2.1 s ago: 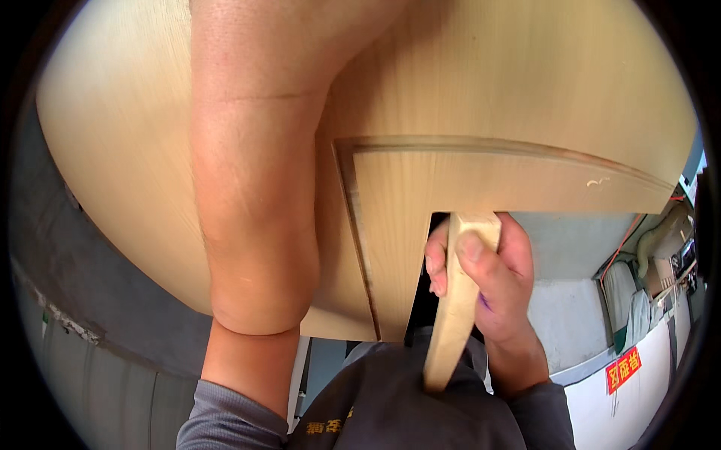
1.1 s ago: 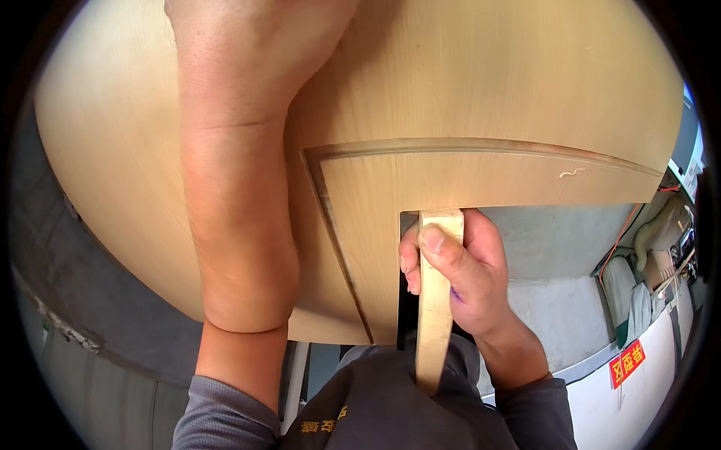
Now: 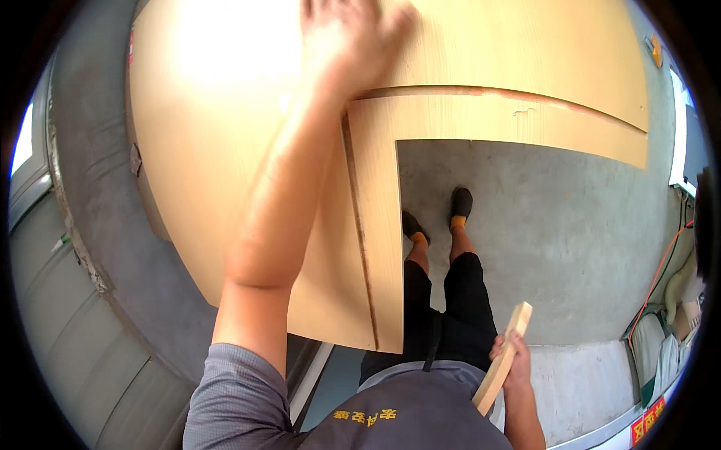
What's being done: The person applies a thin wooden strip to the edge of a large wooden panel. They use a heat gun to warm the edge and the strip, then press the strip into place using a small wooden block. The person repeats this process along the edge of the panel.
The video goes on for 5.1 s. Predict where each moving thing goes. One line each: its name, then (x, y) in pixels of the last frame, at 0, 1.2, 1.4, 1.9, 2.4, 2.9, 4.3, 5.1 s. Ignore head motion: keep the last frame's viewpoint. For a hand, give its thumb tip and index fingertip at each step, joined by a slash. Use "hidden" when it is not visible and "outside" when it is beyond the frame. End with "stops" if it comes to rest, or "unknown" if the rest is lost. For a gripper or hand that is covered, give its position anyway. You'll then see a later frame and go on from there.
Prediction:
small wooden block: (505, 358) (161, 215) stops
flat metal scraper blade: hidden outside outside (491, 248) (464, 198) (488, 242) (447, 219) (438, 335)
left hand: (405, 11)/outside (232, 163)/(206, 152) (213, 176)/(192, 166) (211, 169)/(191, 156) (209, 170)/(190, 157) (208, 173)/(190, 159) (208, 170)/(190, 156) (206, 152)/(189, 140)
right hand: (516, 332)/(508, 326) outside outside (452, 233)/(448, 177) (434, 178)/(409, 161) (468, 251)/(448, 198) (443, 227)/(431, 175) (428, 346)/(415, 318)

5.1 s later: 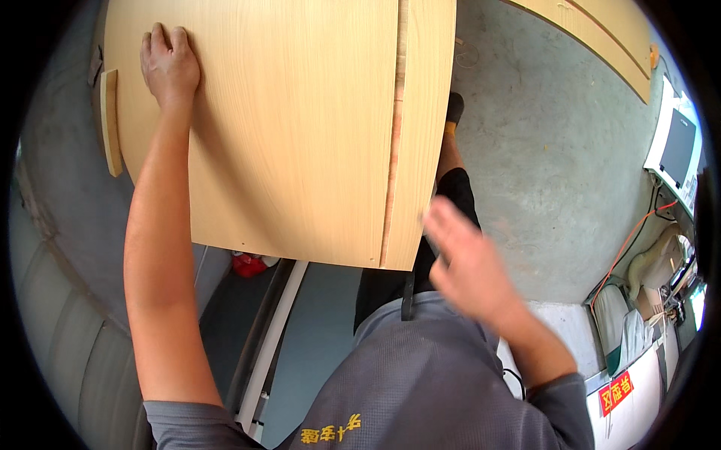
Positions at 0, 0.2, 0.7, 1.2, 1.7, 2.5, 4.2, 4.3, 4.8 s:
flat metal scraper blade: (457, 247) (448, 271) (505, 81) (498, 65) (537, 74) (539, 70) (537, 89) (506, 86) (645, 144)
left hand: (179, 30)/(159, 25) (176, 30)/(156, 25) (176, 41)/(156, 36) (174, 47)/(156, 39) (169, 55)/(154, 43) (168, 57)/(153, 44) (167, 56)/(152, 44) (169, 54)/(154, 42) (162, 61)/(148, 52)
right hand: (446, 261)/(431, 224) (452, 277)/(430, 243) (492, 76)/(469, 37) (483, 52)/(454, 22) (530, 59)/(492, 36) (528, 61)/(489, 34) (519, 80)/(498, 46) (496, 85)/(469, 50) (641, 128)/(621, 105)

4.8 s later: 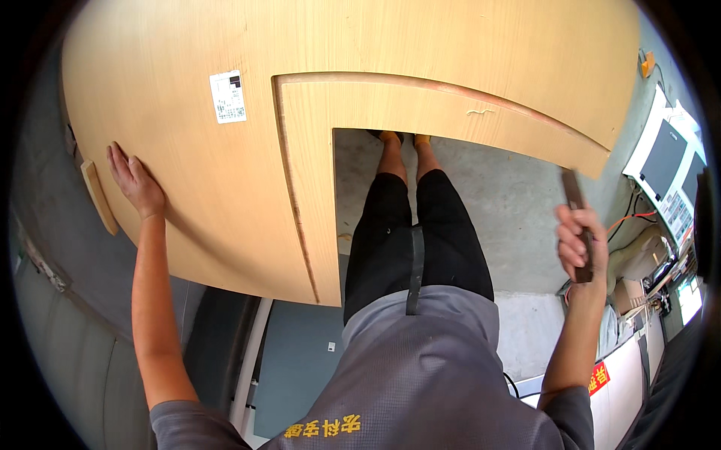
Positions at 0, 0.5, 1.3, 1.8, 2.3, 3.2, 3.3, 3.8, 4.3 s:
flat metal scraper blade: (579, 225) (394, 198) (473, 201) (453, 188) (574, 247) (524, 230) (522, 231) (606, 226) (567, 223)
left hand: (131, 155)/(115, 142) (136, 150)/(119, 137) (130, 157)/(115, 142) (126, 153)/(110, 141) (380, 110)/(371, 37) (335, 11)/outside (330, 10)/outside unknown
right hand: (578, 211)/(566, 174) (367, 189)/(346, 138) (468, 229)/(459, 166) (447, 193)/(421, 134) (584, 233)/(576, 223) (524, 234)/(524, 177) (523, 230)/(513, 175) (604, 208)/(590, 188) (573, 211)/(549, 180)

